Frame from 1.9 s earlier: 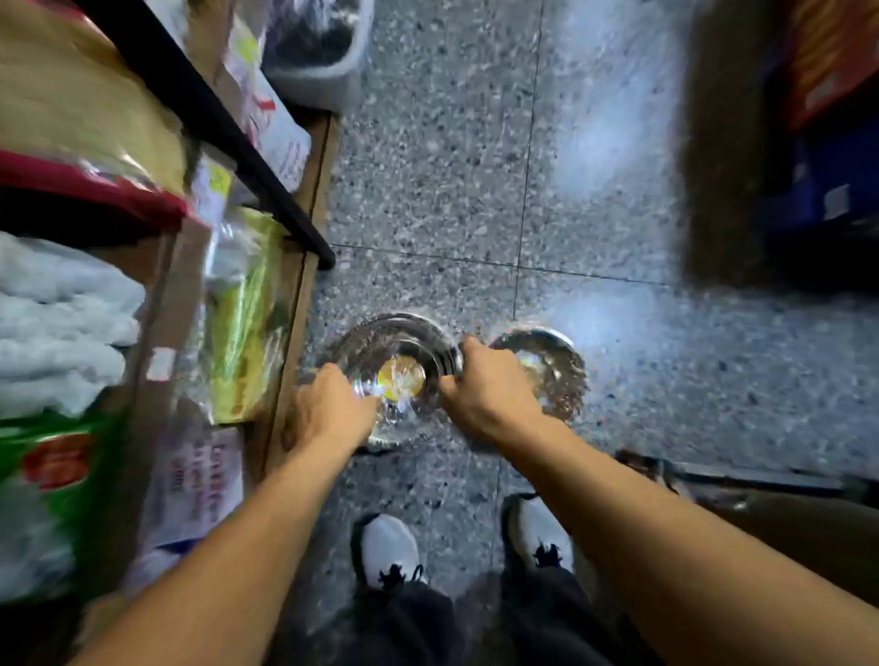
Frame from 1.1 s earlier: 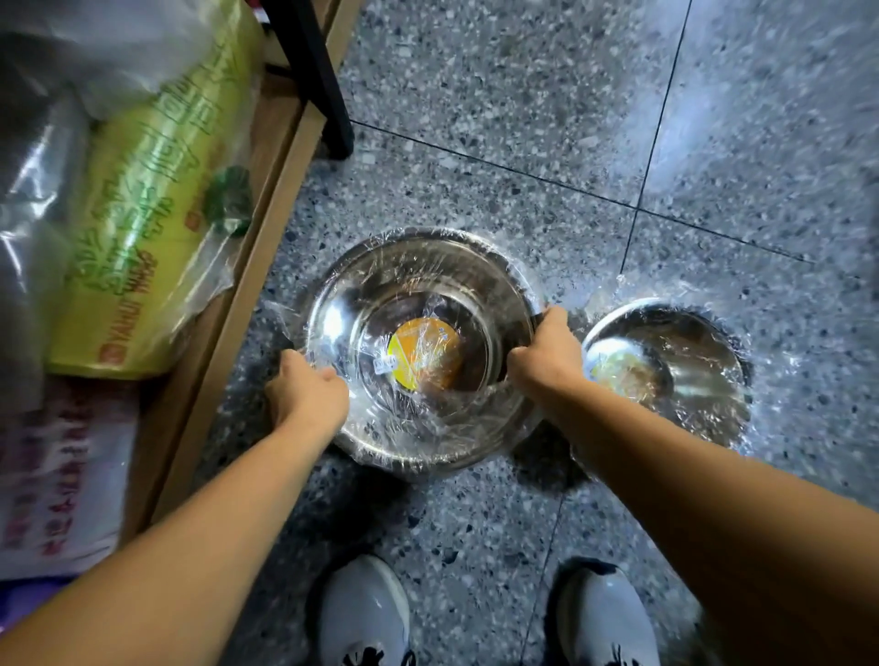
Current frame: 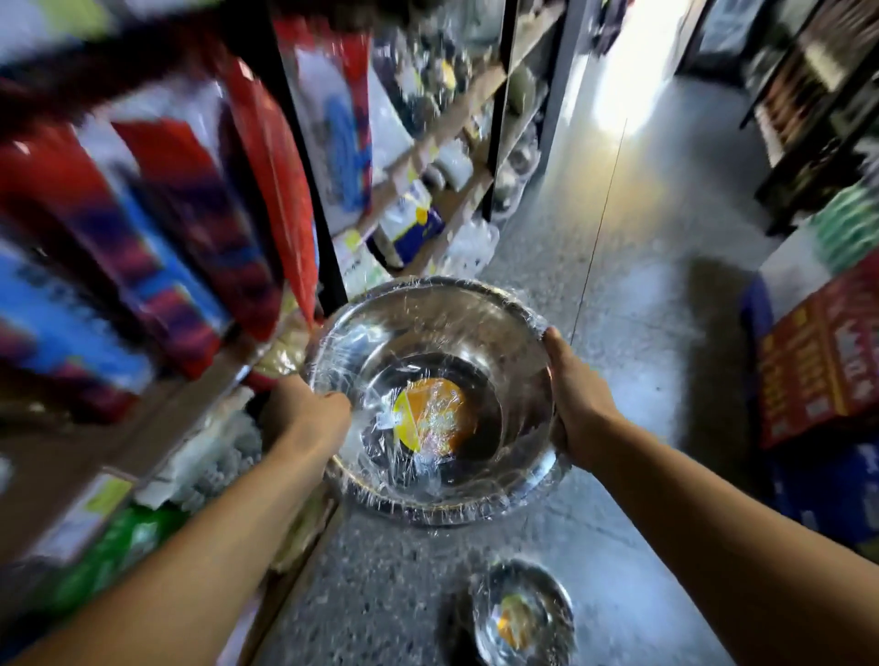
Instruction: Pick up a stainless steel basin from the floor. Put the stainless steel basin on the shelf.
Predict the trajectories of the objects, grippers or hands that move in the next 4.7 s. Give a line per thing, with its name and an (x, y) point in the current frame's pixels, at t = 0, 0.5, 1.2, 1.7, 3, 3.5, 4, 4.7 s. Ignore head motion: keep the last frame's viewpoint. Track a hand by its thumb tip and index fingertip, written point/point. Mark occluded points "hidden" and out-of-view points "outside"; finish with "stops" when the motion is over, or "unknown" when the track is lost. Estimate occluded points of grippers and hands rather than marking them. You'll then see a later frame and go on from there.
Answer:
large plastic-wrapped steel basin: (437, 401) (451, 160) hidden hidden hidden hidden hidden hidden
left hand: (326, 396)/(301, 389) (197, 166)/(171, 183) unknown
right hand: (549, 328)/(529, 380) outside/(625, 118) unknown

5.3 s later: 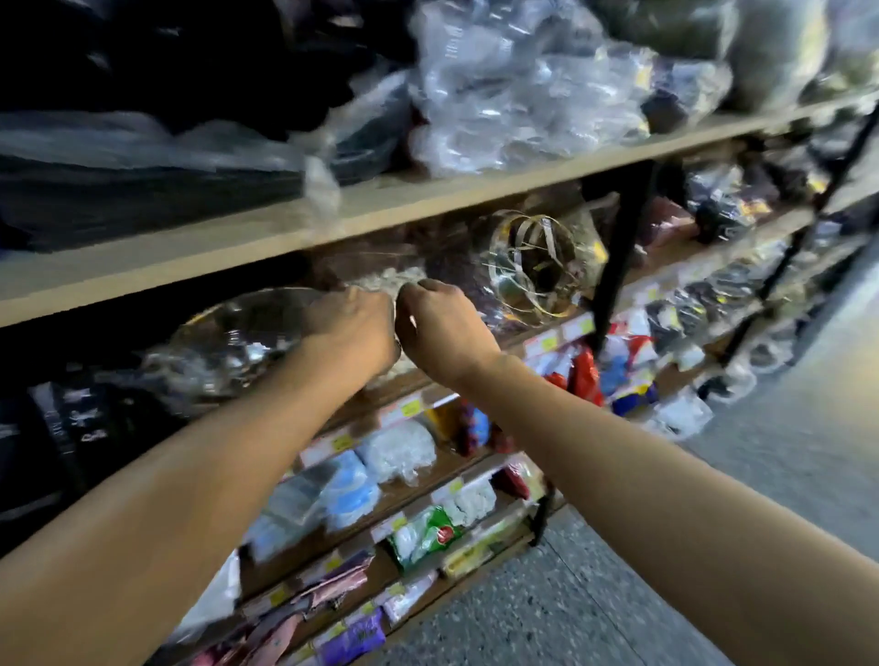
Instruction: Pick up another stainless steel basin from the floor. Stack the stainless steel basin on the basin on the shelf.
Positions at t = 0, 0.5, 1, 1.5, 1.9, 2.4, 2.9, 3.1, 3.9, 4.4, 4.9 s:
small plastic-wrapped steel basin: hidden outside outside outside outside outside (668, 598) (694, 550) (611, 359) (364, 326) (267, 322)
left hand: (382, 335)/(374, 321) (679, 501)/(665, 487) outside outside outside outside (612, 562)/(600, 556) (625, 513)/(610, 503) (514, 321)/(504, 336) (254, 316)/(266, 333) (149, 299)/(172, 320)
right hand: (408, 318)/(408, 316) (769, 526)/(783, 540) outside outside outside outside (719, 652)/(717, 660) (753, 601)/(748, 608) (716, 338)/(708, 360) (440, 276)/(438, 290) (340, 255)/(345, 271)

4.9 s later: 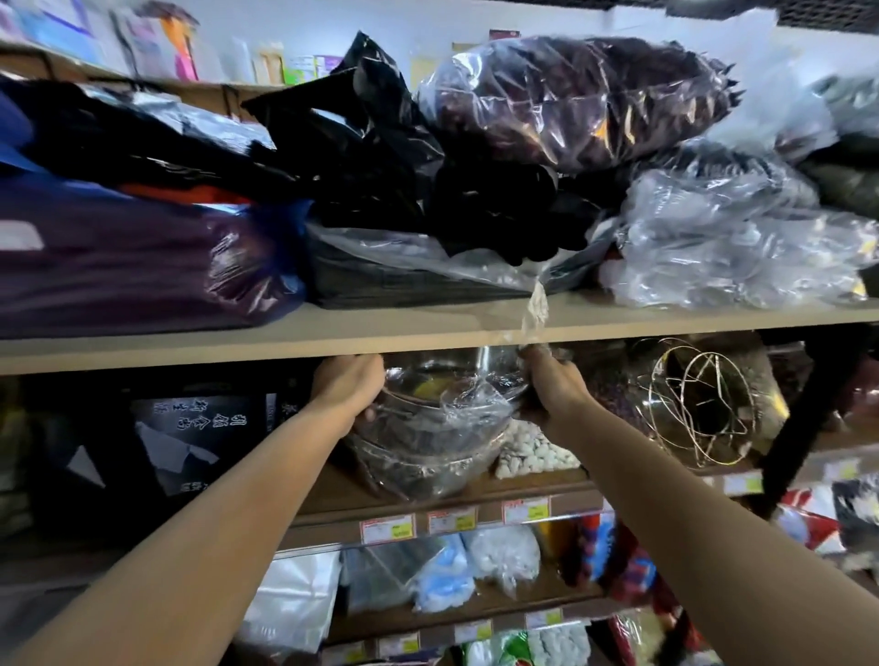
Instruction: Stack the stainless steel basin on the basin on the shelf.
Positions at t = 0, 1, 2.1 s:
small plastic-wrapped steel basin: (445, 394) (434, 406) (426, 409)
left hand: (370, 354)/(379, 374) (374, 394)/(363, 405) (386, 422)/(374, 439)
right hand: (518, 352)/(513, 365) (497, 393)/(497, 409) (481, 413)/(485, 428)

